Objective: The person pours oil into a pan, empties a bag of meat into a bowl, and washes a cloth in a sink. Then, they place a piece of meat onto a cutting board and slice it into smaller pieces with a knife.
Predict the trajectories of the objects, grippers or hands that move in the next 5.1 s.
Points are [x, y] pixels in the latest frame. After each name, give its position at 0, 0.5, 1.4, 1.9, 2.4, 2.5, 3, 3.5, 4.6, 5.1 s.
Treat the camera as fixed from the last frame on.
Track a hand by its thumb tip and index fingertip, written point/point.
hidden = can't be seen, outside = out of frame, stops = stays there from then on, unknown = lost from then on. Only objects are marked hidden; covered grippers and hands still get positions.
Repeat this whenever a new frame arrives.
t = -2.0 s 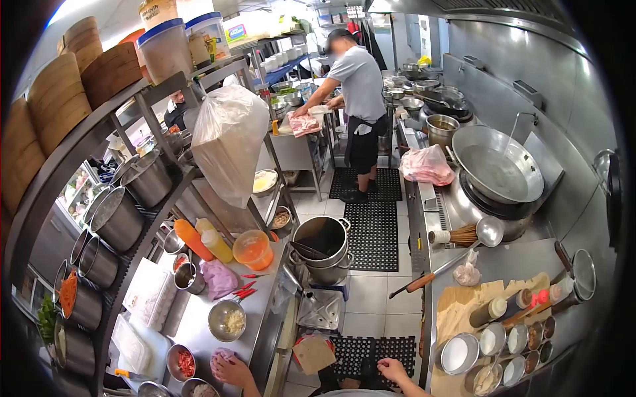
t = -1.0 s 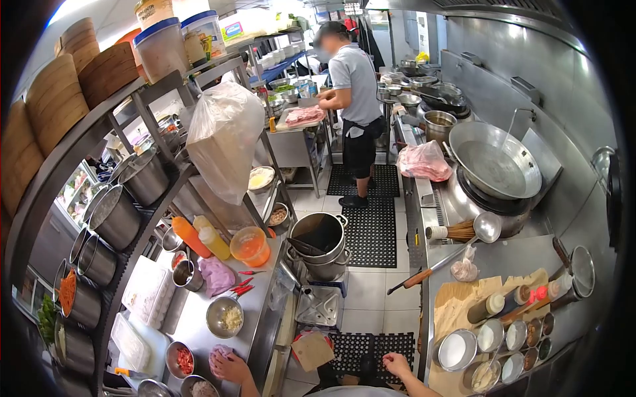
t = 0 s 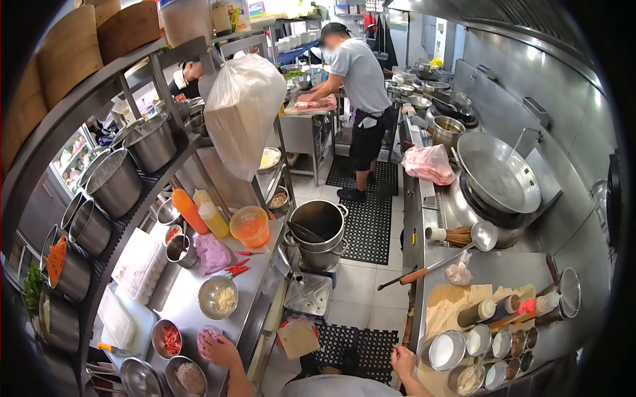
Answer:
right hand: [395, 350]/[395, 347] [397, 363]/[396, 359] [393, 371]/[392, 368] stops

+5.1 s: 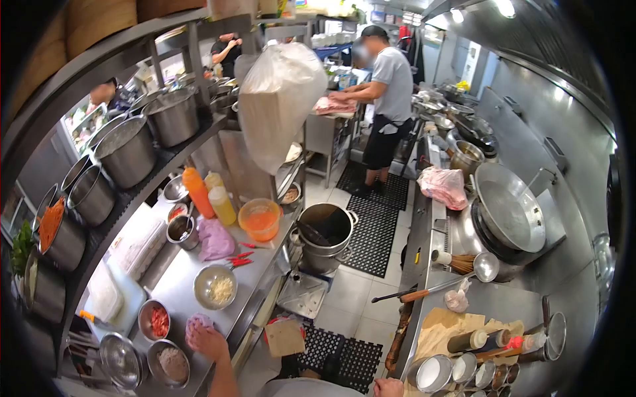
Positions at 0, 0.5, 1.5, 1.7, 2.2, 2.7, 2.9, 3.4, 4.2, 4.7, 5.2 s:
purple cloth: [199, 328] [194, 321] [170, 264] [178, 272] stops
left hand: [206, 328]/[195, 321] [200, 323]/[195, 314] [177, 268]/[174, 259] [179, 277]/[179, 272] [152, 276]/[154, 260] [234, 371]/[230, 358] [231, 351]/[220, 337] [230, 346]/[215, 334] unknown
right hand: [376, 386]/[378, 384] [376, 386]/[376, 381] [360, 392]/[364, 385] [358, 396]/[362, 391] outside [372, 394]/[372, 391] outside stops

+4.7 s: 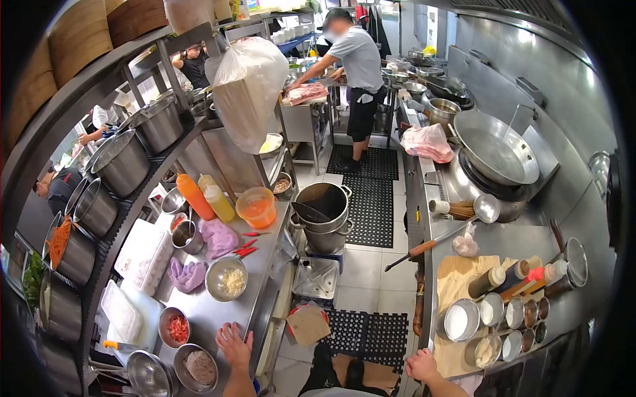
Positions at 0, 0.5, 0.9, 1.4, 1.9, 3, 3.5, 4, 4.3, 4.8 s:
ragged pork belly strip: hidden hidden hidden hidden hidden [331, 149] [355, 174] [365, 168] [365, 181] [357, 259]
smooth pork belly strip: hidden hidden hidden hidden hidden [324, 142] [344, 178] [367, 163] [364, 203] [371, 258]
right hand: [408, 367]/[411, 364] [408, 366]/[411, 364] [408, 366]/[411, 364] [408, 366]/[411, 364] [408, 366]/[411, 364] [356, 155]/[357, 165] [343, 162]/[314, 154] [355, 157]/[347, 158] [353, 186]/[346, 182] [363, 261]/[360, 260]

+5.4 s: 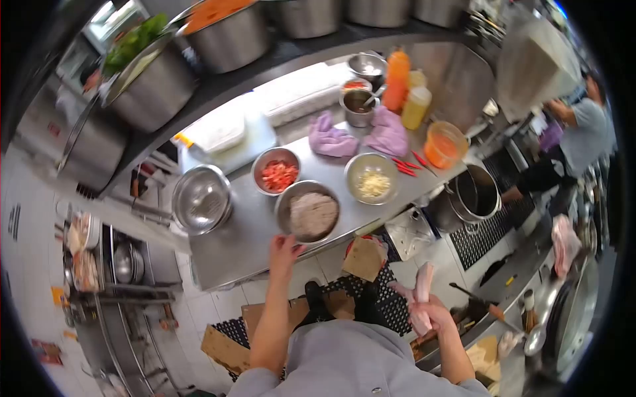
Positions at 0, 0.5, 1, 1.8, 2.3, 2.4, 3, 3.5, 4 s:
ragged pork belly strip: [409, 301] [258, 311] [182, 315] [174, 393] [115, 362] [106, 354] [109, 301] [110, 231] [110, 184]
smooth pork belly strip: [423, 293] [304, 312] [189, 306] [172, 396] [121, 371] [110, 361] [104, 300] [105, 233] [109, 186]
left hand: [291, 236]/[288, 236] [240, 317]/[222, 269] [190, 319]/[178, 294] [177, 394]/[175, 394] [120, 367]/[119, 367] [110, 358]/[111, 358] [112, 307]/[110, 301] [108, 239]/[109, 235] [108, 191]/[109, 187]
right hand: [412, 308]/[410, 300] [279, 324]/[279, 305] [179, 323]/[169, 312] [181, 290]/[184, 286] [161, 276]/[164, 277] [145, 286]/[147, 285] [144, 261]/[148, 249] [130, 205]/[137, 199] [171, 117]/[176, 117]

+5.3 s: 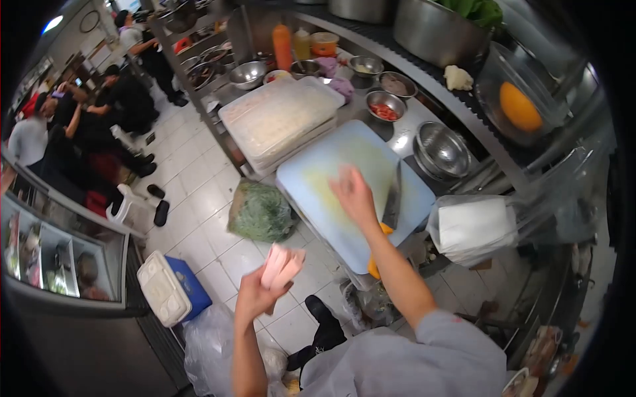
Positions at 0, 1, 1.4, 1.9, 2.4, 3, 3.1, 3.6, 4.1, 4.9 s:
ragged pork belly strip: [291, 266] [353, 200] [344, 205] [340, 205] [337, 201] [333, 200] [333, 198] [330, 199] [330, 196] [343, 210]
smooth pork belly strip: [275, 265] [314, 171] stops
orange-handled knife: [392, 206] [415, 218] [400, 210] [385, 180] [383, 192] [378, 179] [376, 169] [370, 167] [367, 172] [404, 195]
left hand: [291, 284]/[282, 268] [360, 188]/[370, 171] [381, 208]/[387, 201] [380, 212]/[381, 207] [376, 211]/[377, 208] [372, 212]/[372, 208] [372, 213]/[372, 209] [366, 213]/[367, 209] [364, 213]/[365, 207] [381, 240]/[387, 233]
right hand: [332, 182]/[341, 171] [415, 266]/[423, 245] [404, 267]/[411, 243] [387, 232]/[394, 214] [382, 250]/[390, 230] [377, 236]/[386, 215] [382, 220]/[389, 198] [377, 224]/[383, 199] [369, 226]/[377, 203] [400, 249]/[412, 226]

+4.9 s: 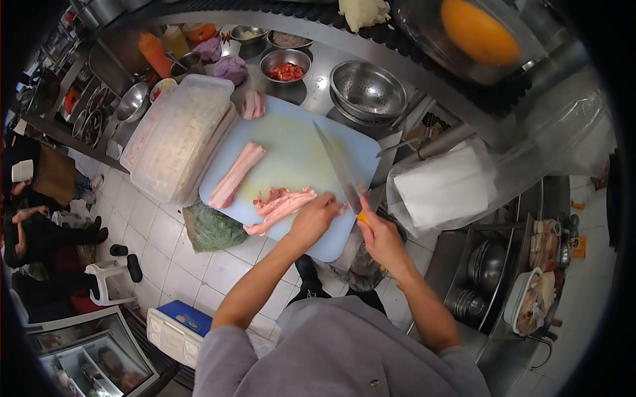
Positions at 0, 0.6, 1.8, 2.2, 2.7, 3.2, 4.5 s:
ragged pork belly strip: [282, 206] [288, 205] [288, 199] [286, 199] [308, 198] stops
orange-handled knife: [340, 171] [336, 182] [302, 162] [291, 165] [329, 160] [305, 164] [308, 192]
left hand: [336, 220]/[340, 210] [319, 205]/[325, 192] [305, 205]/[306, 200] [304, 209]/[304, 203] [322, 213]/[322, 203] [311, 211]/[310, 205] [308, 202]/[306, 195]
right hand: [360, 228]/[363, 198] [356, 231]/[358, 203] [328, 215]/[328, 185] [316, 221]/[315, 194] [350, 207]/[352, 180] [331, 228]/[326, 196] [345, 248]/[342, 219]

